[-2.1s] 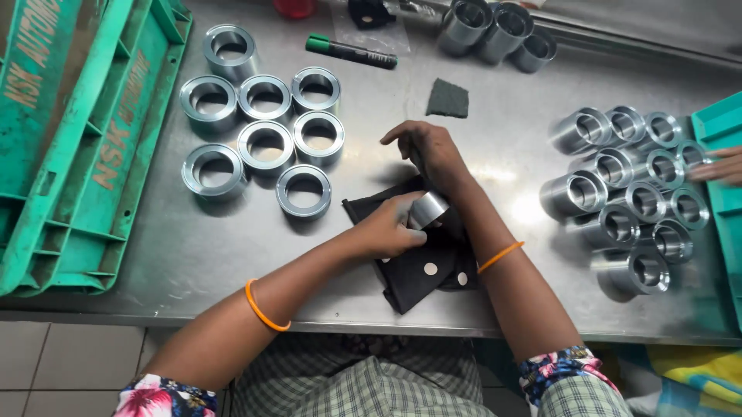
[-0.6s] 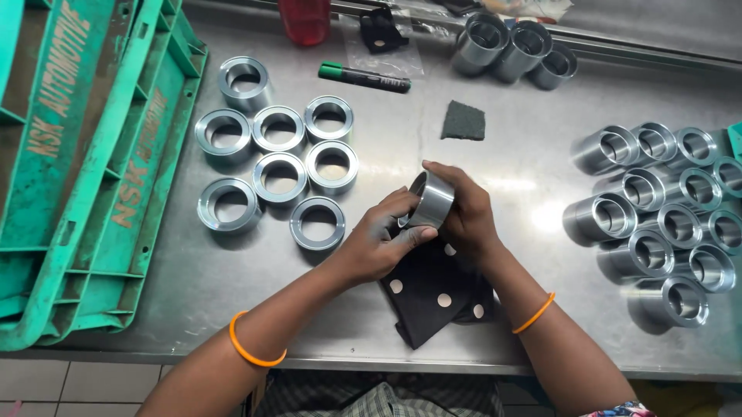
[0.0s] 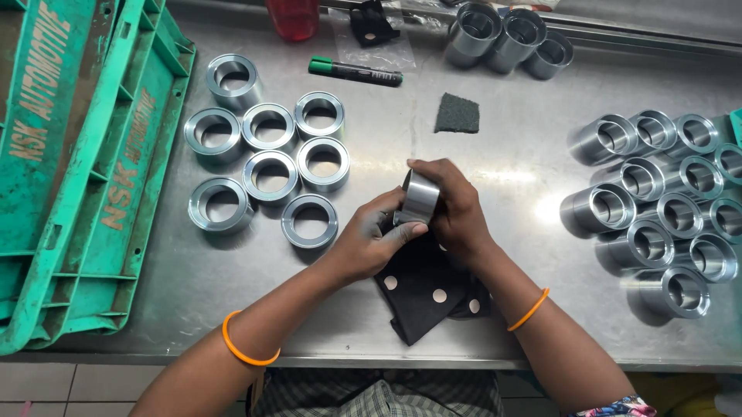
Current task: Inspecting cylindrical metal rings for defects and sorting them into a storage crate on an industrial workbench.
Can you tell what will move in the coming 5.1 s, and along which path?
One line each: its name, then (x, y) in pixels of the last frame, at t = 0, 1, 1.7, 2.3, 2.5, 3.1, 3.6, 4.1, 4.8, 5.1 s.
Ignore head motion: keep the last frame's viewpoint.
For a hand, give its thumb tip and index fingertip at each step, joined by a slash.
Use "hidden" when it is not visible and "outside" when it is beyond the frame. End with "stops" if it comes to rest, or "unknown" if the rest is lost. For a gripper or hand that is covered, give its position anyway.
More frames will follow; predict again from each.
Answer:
steel ring: (419, 198) (425, 218) (423, 229) (422, 238) (422, 237) (425, 232) (429, 239) (426, 227) (421, 207) (419, 203)
dark green scouring pad: hidden hidden hidden (405, 195) (406, 193) (409, 189) (419, 181) hidden hidden hidden
left hand: (426, 231)/(428, 209) (433, 245)/(429, 238) (424, 269)/(432, 253) (435, 260)/(433, 247) (430, 258)/(435, 239) (442, 252)/(436, 245) (441, 259)/(438, 247) (438, 262)/(439, 248) (425, 244)/(427, 222) (424, 243)/(430, 223)
right hand: (419, 194)/(409, 167) (438, 175)/(427, 161) (371, 217)/(354, 197) (401, 168)/(379, 180) (359, 210)/(349, 199) (401, 153)/(378, 162) (417, 165)/(399, 167) (396, 199)/(380, 181) (434, 199)/(413, 174) (419, 206)/(411, 178)

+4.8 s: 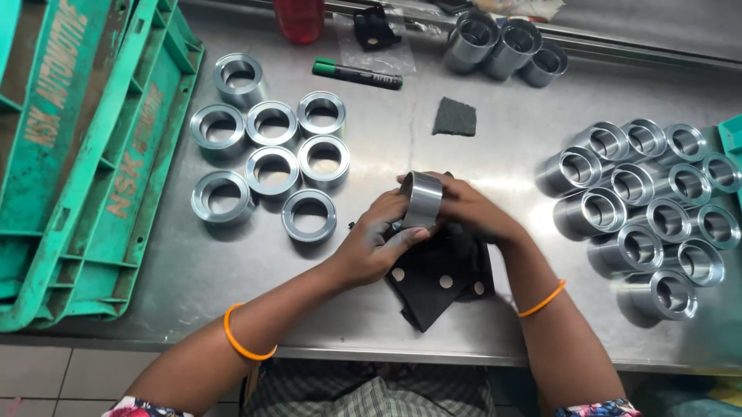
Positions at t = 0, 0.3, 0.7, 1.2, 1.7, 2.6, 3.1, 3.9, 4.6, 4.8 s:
steel ring: (422, 200) (420, 196) (416, 196) (373, 188) (385, 202) (308, 185) stops
steel ring: (570, 171) (570, 171) (570, 171) (570, 171) (570, 171) (416, 196) (420, 195) (372, 192) (357, 169) (339, 153)
steel ring: (601, 142) (601, 142) (601, 142) (601, 142) (601, 142) (601, 142) (601, 142) (601, 142) (601, 158) (562, 165)
left hand: (426, 237)/(428, 215) (425, 236)/(430, 217) (420, 232)/(425, 211) (338, 159)/(384, 177) (393, 189)/(395, 172) (420, 235)/(420, 208) (422, 236)/(422, 211) (330, 159)/(386, 164) (371, 168)/(370, 148) (402, 179)/(397, 158)
right hand: (435, 194)/(414, 169) (420, 201)/(412, 173) (413, 202)/(401, 173) (384, 214)/(389, 180) (436, 197)/(417, 205) (415, 192)/(402, 169) (416, 201)/(405, 173) (393, 220)/(395, 192) (544, 157)/(552, 142) (494, 169)/(483, 152)

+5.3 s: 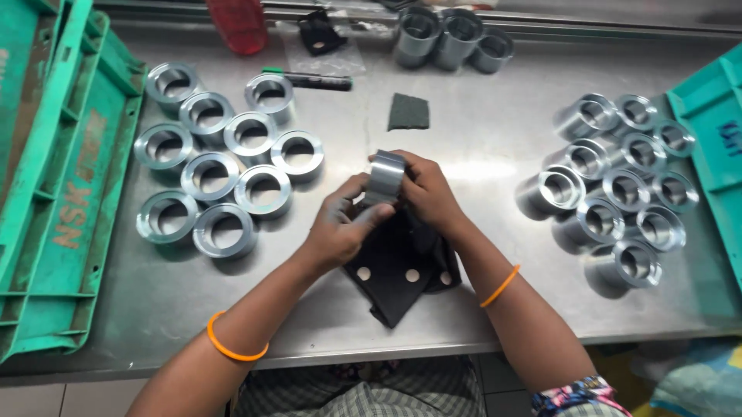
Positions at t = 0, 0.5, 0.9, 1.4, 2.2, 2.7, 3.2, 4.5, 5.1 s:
steel ring: (386, 176) (381, 182) (374, 176) (339, 187) (336, 143) (335, 119) stops
steel ring: (587, 116) (587, 116) (587, 116) (587, 116) (483, 155) (404, 185) (408, 189) (370, 192) (359, 156)
steel ring: hidden hidden hidden hidden hidden (561, 135) (561, 135) (561, 135) (457, 156)
left hand: (388, 208)/(391, 184) (392, 212)/(393, 192) (364, 186)/(376, 181) (298, 156)/(351, 158) (372, 134)/(368, 111) (407, 209)/(407, 201) (413, 218)/(414, 201) (389, 198)/(380, 156) (408, 198)/(400, 165)
right hand: (393, 173)/(376, 152) (388, 178)/(374, 144) (380, 183)/(369, 164) (357, 205)/(356, 174) (519, 167)/(533, 134) (413, 182)/(395, 159) (405, 189)/(393, 161) (434, 162)/(418, 161) (461, 152)/(457, 127)

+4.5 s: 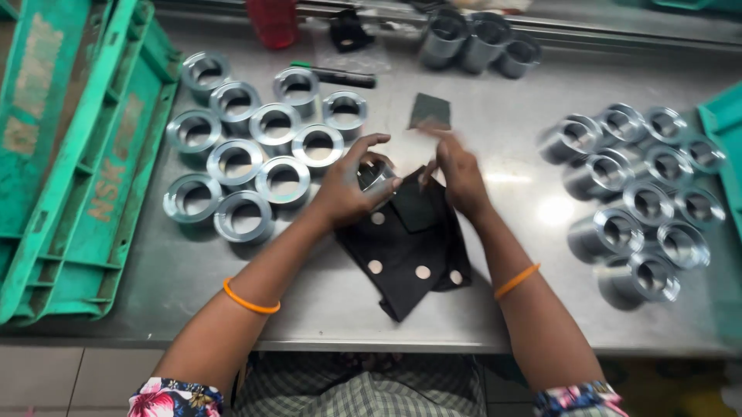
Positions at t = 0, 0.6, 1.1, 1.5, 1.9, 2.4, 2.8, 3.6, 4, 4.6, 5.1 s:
steel ring: (376, 177) (367, 143) stops
steel ring: (570, 138) (464, 146) (415, 160) (406, 162) (403, 167) (416, 203) (438, 230) (437, 211) (436, 210) (436, 216) (435, 222)
dark green scouring pad: (417, 208) (417, 208) hidden hidden hidden hidden (475, 156) (424, 172) (426, 174) hidden hidden
left hand: (393, 182)/(388, 141) (412, 185)/(407, 152) (418, 192)/(422, 179) (414, 194)/(415, 175) (418, 197)/(416, 176) (429, 234)/(430, 217) (440, 257)/(439, 241) (454, 234)/(444, 232) (454, 231)/(444, 227) (449, 235)/(446, 223) (445, 238)/(447, 227)
right hand: (440, 150)/(425, 150) (468, 144)/(466, 119) (416, 167)/(404, 145) (407, 163)/(406, 132) (412, 177)/(397, 176) (428, 245)/(420, 207) (493, 150)/(485, 138) (416, 145)/(405, 168) (414, 145)/(403, 162) (391, 176)/(382, 170) (402, 164)/(391, 170)

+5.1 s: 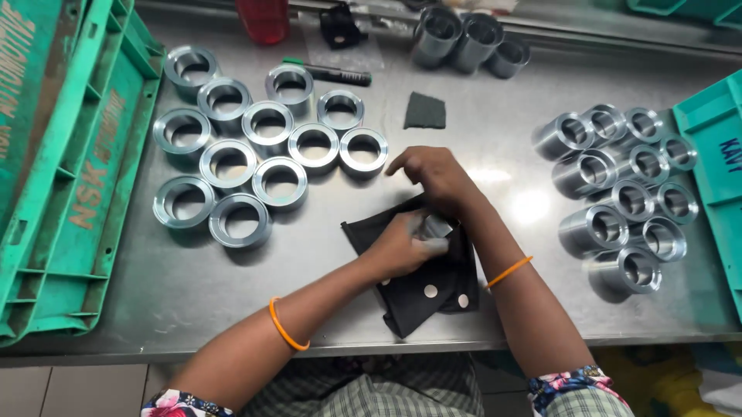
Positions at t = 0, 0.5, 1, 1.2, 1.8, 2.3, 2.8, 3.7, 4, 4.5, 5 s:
steel ring: (278, 182) (278, 182) (278, 182) (278, 182) (278, 182) (278, 182) (278, 182) (294, 217) outside hidden hidden
steel ring: (313, 146) (313, 146) (313, 146) (313, 146) (313, 146) (313, 146) (313, 146) (325, 169) (314, 170) (338, 180) outside
steel ring: (363, 151) (363, 151) (363, 151) (363, 151) (363, 151) (363, 151) (363, 151) (345, 164) (341, 160) (363, 165) outside
steel ring: (435, 228) (436, 222) (429, 218) (429, 187) (417, 190) (391, 176) (376, 196) (289, 193) outside hidden hidden
green plastic crate: (28, 110) (28, 110) (28, 110) (28, 110) (28, 110) (28, 110) (28, 110) (28, 110) (28, 110) (28, 110) outside
left hand: (443, 243)/(445, 232) (442, 248)/(441, 233) (446, 240)/(438, 228) (433, 214)/(435, 206) (430, 224)/(427, 199) (356, 162)/(383, 170) (353, 160)/(394, 168) (303, 209)/(287, 167) (19, 46)/outside outside (45, 299)/outside
right hand: (401, 171)/(388, 176) (422, 157)/(416, 178) (422, 165)/(418, 161) (453, 165)/(440, 139) (418, 189)/(408, 163) (402, 185)/(395, 179) (386, 231)/(379, 188) (335, 195)/(338, 174) (322, 195)/(346, 181) (354, 203)/(360, 181) outside

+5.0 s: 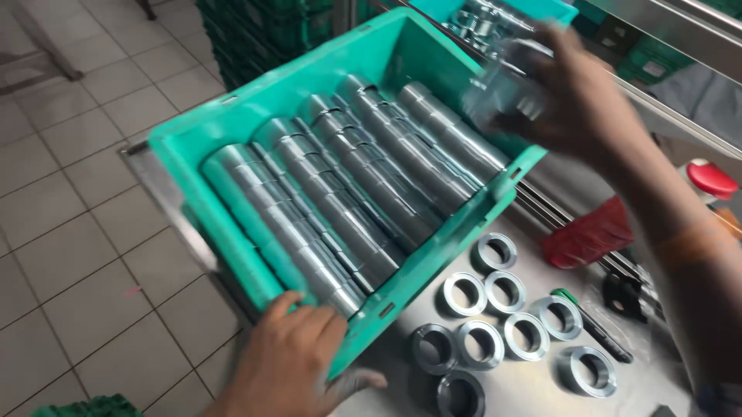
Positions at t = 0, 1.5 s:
green plastic crate: (348, 185) (396, 195)
left hand: (381, 373)/(337, 337) (335, 313)/(316, 327)
right hand: (496, 135)/(529, 45) (367, 282)/(402, 287)

